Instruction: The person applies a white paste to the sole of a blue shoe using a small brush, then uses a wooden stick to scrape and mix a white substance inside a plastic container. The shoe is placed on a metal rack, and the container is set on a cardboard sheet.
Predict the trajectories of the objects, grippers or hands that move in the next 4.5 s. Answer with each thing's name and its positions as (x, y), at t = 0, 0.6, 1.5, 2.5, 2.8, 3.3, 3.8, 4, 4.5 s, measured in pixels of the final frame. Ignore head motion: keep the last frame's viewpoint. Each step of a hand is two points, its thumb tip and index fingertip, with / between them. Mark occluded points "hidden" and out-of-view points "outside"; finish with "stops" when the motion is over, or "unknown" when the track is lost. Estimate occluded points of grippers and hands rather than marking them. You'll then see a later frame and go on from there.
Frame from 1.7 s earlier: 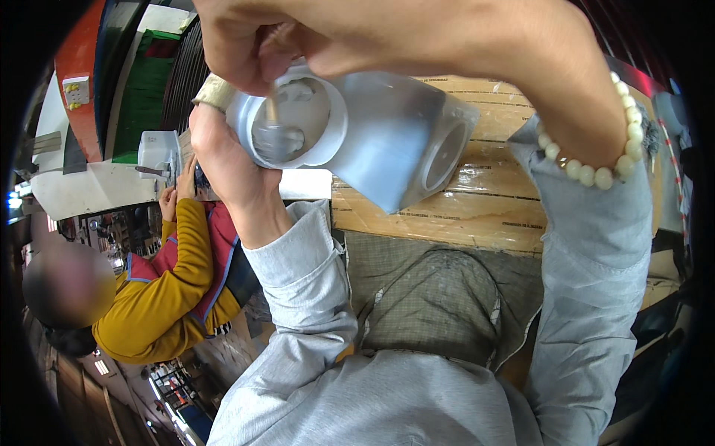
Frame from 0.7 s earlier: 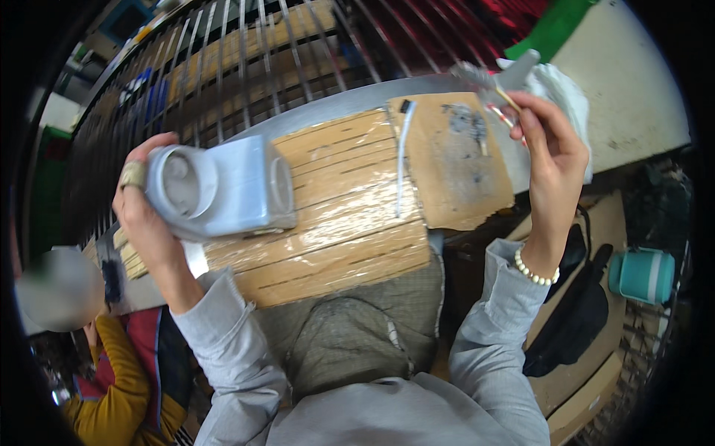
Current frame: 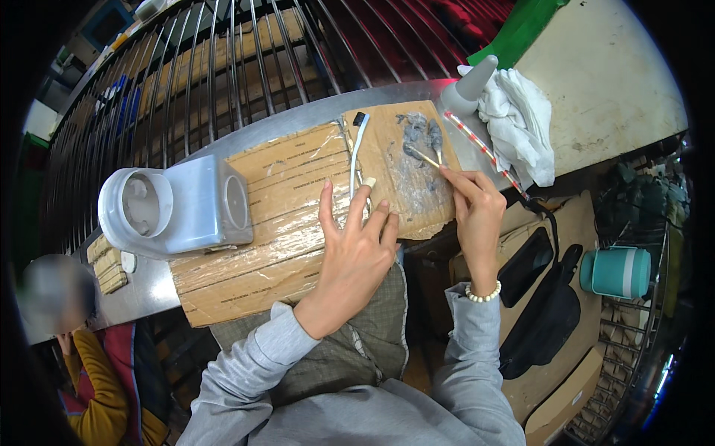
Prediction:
pale blue plastic container with round bowl: (179, 207) (179, 207) (179, 207) (179, 207) (179, 207) (178, 225) (180, 253) (176, 252) (173, 254)
wooden stick with paste-covered tip: (430, 162) (444, 168) (437, 173) (489, 190) (331, 194) (172, 263) (176, 307) (176, 305) (165, 319)
left hand: (386, 249)/(390, 216) (387, 239)/(388, 213) (390, 241)/(390, 214) (399, 251)/(398, 227) (49, 237)/(58, 189) (97, 214)/(105, 194) (92, 271)/(88, 251) (89, 274)/(86, 255) (87, 279)/(85, 260)
right hand: (455, 185)/(450, 165) (464, 190)/(460, 178) (467, 202)/(458, 186) (523, 220)/(509, 199) (368, 221)/(353, 197) (214, 294)/(189, 264) (206, 334)/(185, 309) (209, 328)/(185, 303) (195, 332)/(173, 313)

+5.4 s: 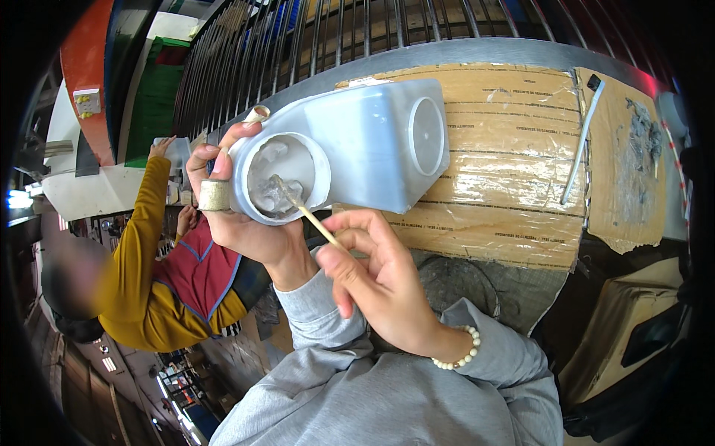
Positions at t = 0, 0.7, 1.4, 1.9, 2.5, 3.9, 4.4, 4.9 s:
pale blue plastic container with round bowl: (340, 148) (341, 147) (339, 142) (342, 135) (351, 102) (468, 76) stops
wooden stick with paste-covered tip: (309, 215) (300, 211) (306, 181) (333, 212) (650, 179) hidden hidden (658, 177)
white toothbrush with black bristles: (582, 138) (582, 138) (582, 138) (582, 138) (582, 138) (582, 138) (636, 103) (507, 169)
left hand: (212, 170)/(208, 147) (213, 168)/(206, 146) (210, 160)/(206, 140) (207, 151)/(202, 131) (241, 70)/(243, 58) (403, 178)/(371, 137) (403, 174)/(370, 134) (348, 239)/(327, 216)
right hand: (338, 236)/(319, 242) (330, 224)/(309, 232) (329, 211)/(304, 223) (365, 222)/(343, 251) (660, 195)/(669, 191) (504, 85)/(437, 10) (608, 148)/(614, 149) (517, 203)/(523, 173)

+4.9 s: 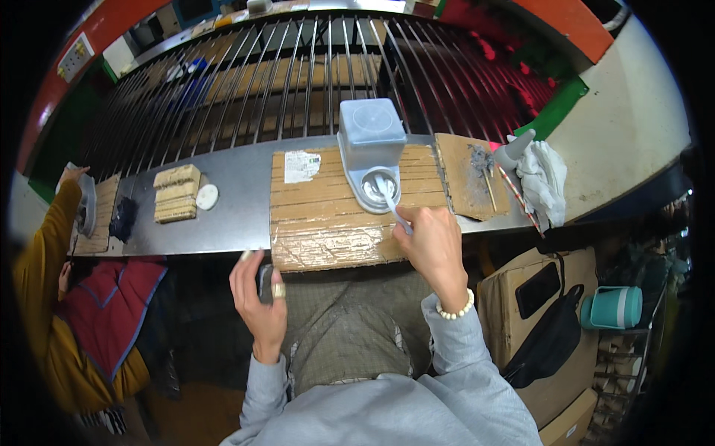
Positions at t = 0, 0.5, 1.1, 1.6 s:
left hand: (277, 271)/(261, 249) (350, 282)/(345, 262) (351, 285)/(342, 260) (381, 287)/(381, 265)
right hand: (400, 225)/(401, 208) (596, 431)/(602, 415) (599, 249)/(603, 204) (506, 267)/(504, 214)

